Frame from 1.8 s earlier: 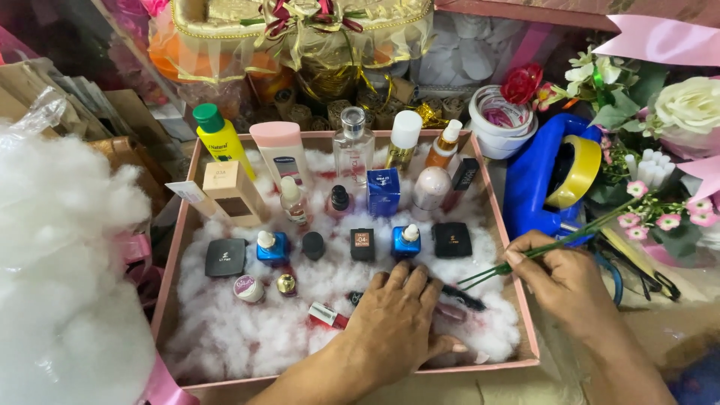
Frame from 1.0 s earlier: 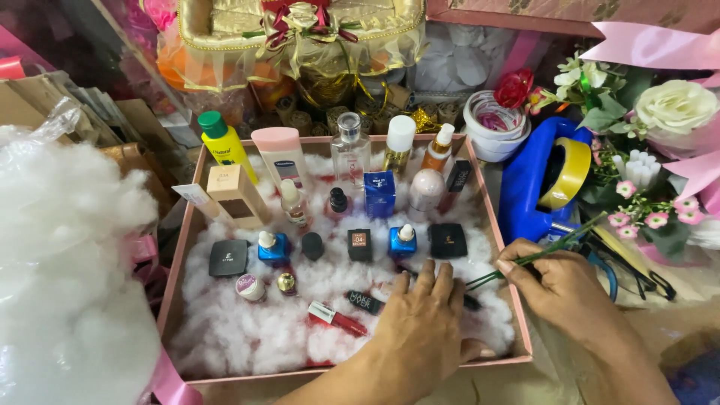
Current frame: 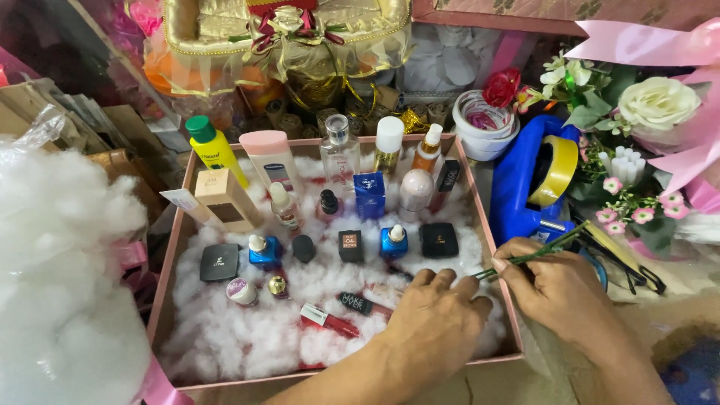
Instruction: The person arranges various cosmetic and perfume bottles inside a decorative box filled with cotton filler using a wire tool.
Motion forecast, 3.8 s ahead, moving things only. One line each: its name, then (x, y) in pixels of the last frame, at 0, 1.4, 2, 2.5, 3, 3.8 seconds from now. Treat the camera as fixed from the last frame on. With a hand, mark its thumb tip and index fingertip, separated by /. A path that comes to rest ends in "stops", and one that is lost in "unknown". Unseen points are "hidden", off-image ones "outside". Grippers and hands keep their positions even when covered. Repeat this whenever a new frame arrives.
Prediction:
bunch of green floral wires: (529, 256) (519, 263) (588, 262) (595, 264) (597, 263) (606, 265)
left hand: (474, 316)/(471, 309) (481, 309)/(480, 292) (474, 323)/(470, 310) (469, 300)/(472, 280) (490, 334)/(489, 324) (442, 309)/(436, 298)
right hand: (506, 266)/(503, 265) (503, 281)/(499, 276) (547, 269)/(542, 266) (554, 265)/(548, 263) (566, 263)/(561, 258) (570, 260)/(564, 256)

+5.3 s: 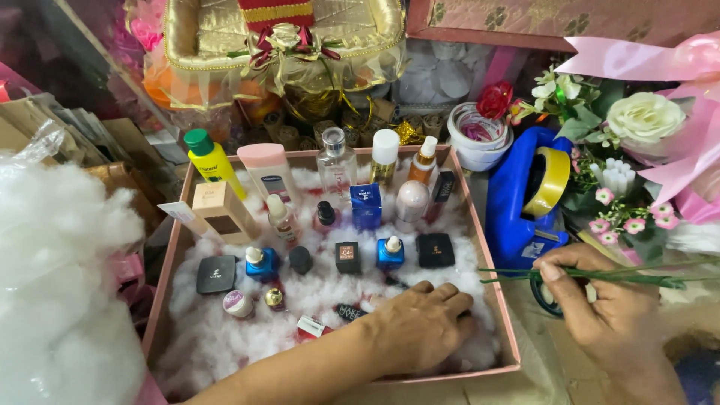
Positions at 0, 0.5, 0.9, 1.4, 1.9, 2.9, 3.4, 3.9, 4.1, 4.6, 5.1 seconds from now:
bunch of green floral wires: (585, 275) (542, 275) (514, 291) (511, 270) (517, 262) (531, 250) (529, 257) (526, 261) (527, 261) (513, 268) (505, 270)
left hand: (459, 337)/(459, 327) (403, 326)/(402, 311) (414, 326)/(400, 306) (427, 327)/(407, 300) (442, 323)/(410, 290) (438, 332)/(406, 307) (413, 323)/(385, 297) (415, 326)/(394, 290) (413, 327)/(392, 302) (402, 317)/(386, 298) (389, 329)/(380, 318)
right hand: (549, 272)/(541, 270) (509, 279)/(502, 277) (480, 290)/(471, 289) (480, 274)/(467, 273) (487, 266)/(477, 262) (500, 253)/(489, 253) (500, 258)/(489, 258) (497, 263)/(489, 259) (496, 264)/(489, 259) (485, 271)/(476, 269) (480, 273)/(470, 273)

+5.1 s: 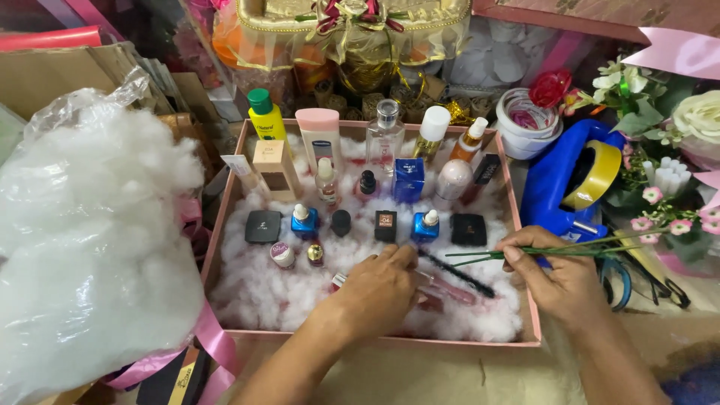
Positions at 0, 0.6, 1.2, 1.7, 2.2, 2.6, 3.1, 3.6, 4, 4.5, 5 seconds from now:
bunch of green floral wires: (538, 252) (485, 264) (464, 285) (467, 295) (480, 286) (496, 284) (494, 282) (507, 272) (497, 266) (553, 259) (544, 258)
left hand: (417, 294)/(408, 283) (399, 298)/(387, 279) (406, 294)/(403, 276) (404, 292)/(381, 274) (398, 288)/(381, 275) (409, 298)/(392, 282) (402, 304)/(390, 282) (432, 327)/(422, 314) (467, 341)/(428, 314) (468, 340)/(428, 306) (379, 275)/(379, 272)
right hand: (512, 253)/(502, 251) (449, 258)/(438, 264) (438, 284)/(437, 288) (446, 292)/(439, 293) (458, 287)/(457, 291) (472, 286)/(466, 285) (469, 289)/(468, 293) (483, 279)/(478, 284) (474, 278)/(473, 284) (528, 266)/(518, 270) (517, 266)/(508, 266)

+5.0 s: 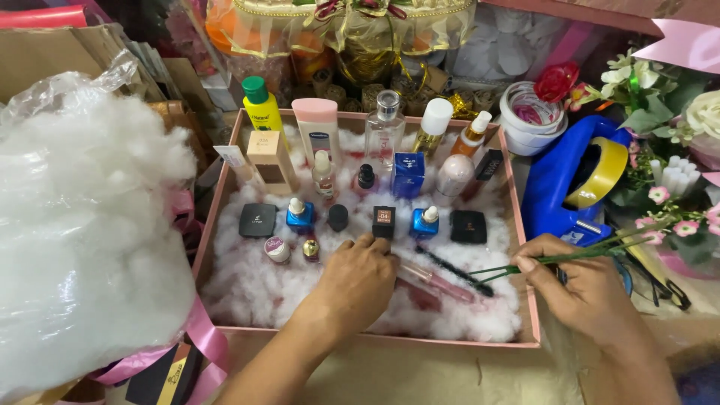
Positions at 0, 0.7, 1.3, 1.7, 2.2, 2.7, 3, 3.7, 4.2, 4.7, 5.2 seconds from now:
bunch of green floral wires: (557, 259) (462, 265) (440, 228) (465, 229) (473, 234) (461, 250) (468, 252) (528, 263) (474, 301) (475, 321) (484, 310)
left hand: (386, 270)/(384, 267) (372, 262)/(373, 259) (369, 259)/(376, 256) (374, 261)/(380, 259) (379, 260)/(381, 261) (394, 260)/(394, 256) (431, 295)/(405, 265) (392, 263)/(386, 254) (390, 332)/(385, 310) (420, 358)/(383, 322) (391, 349)/(382, 310)
right hand: (528, 266)/(518, 266) (440, 260)/(436, 259) (422, 239)/(418, 244) (429, 239)/(429, 239) (444, 242)/(439, 244) (439, 253)/(433, 256) (447, 252)/(443, 254) (491, 261)/(484, 254) (445, 299)/(436, 302) (445, 319)/(439, 313) (454, 311)/(447, 309)

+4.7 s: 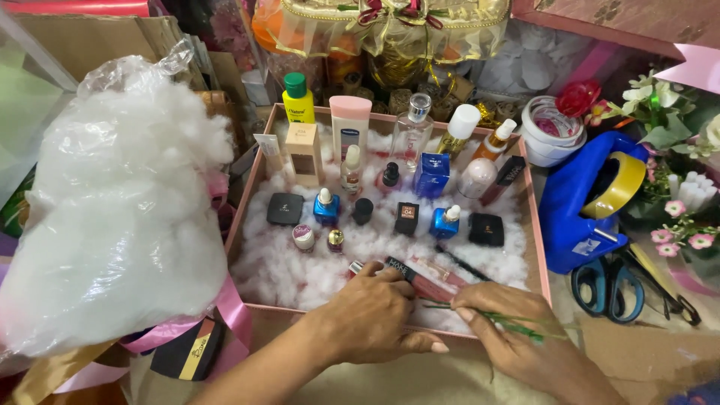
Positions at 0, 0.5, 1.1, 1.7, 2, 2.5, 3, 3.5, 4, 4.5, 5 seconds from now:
bunch of green floral wires: (495, 317) (501, 310) (523, 305) (485, 308) (519, 307) (472, 297) (469, 300) (472, 274) (475, 274) (482, 308) (409, 284)
left hand: (438, 350)/(401, 316) (411, 339)/(403, 302) (426, 367)/(379, 326) (441, 377)/(412, 319) (439, 373)/(405, 322) (456, 384)/(426, 325) (456, 378)/(423, 328) (423, 333)/(424, 322) (389, 351)/(373, 307) (404, 357)/(363, 305) (390, 375)/(353, 322)
right hand: (465, 314)/(459, 308) (471, 308)/(464, 307) (491, 303)/(479, 301) (456, 306)/(450, 304) (489, 305)/(479, 301) (440, 295)/(435, 294) (441, 296)/(437, 295) (438, 272)/(434, 270) (434, 268)/(427, 263) (452, 303)/(447, 304) (383, 290)/(381, 292)

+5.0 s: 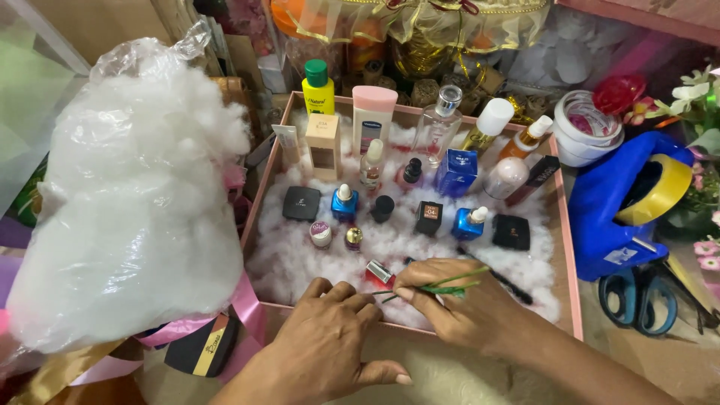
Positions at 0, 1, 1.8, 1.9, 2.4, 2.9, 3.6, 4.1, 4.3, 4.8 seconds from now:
bunch of green floral wires: (433, 289) (439, 291) (428, 293) (428, 297) (476, 311) (485, 326) (488, 342) (487, 353) (527, 344) (428, 294)
left hand: (409, 381)/(370, 323) (386, 358)/(358, 306) (387, 343)/(354, 304) (391, 351)/(374, 311) (383, 318)/(355, 292) (367, 283)/(359, 276) (351, 267)/(351, 269) (374, 302)/(367, 297) (372, 302)/(360, 299) (331, 280)/(331, 287)
right hand: (406, 293)/(403, 295) (409, 286)/(400, 281) (401, 293)/(396, 291) (401, 294)/(394, 290) (439, 306)/(431, 300) (442, 316)/(432, 309) (454, 336)/(449, 336) (455, 345)/(442, 335) (484, 332)/(473, 322) (400, 296)/(389, 295)

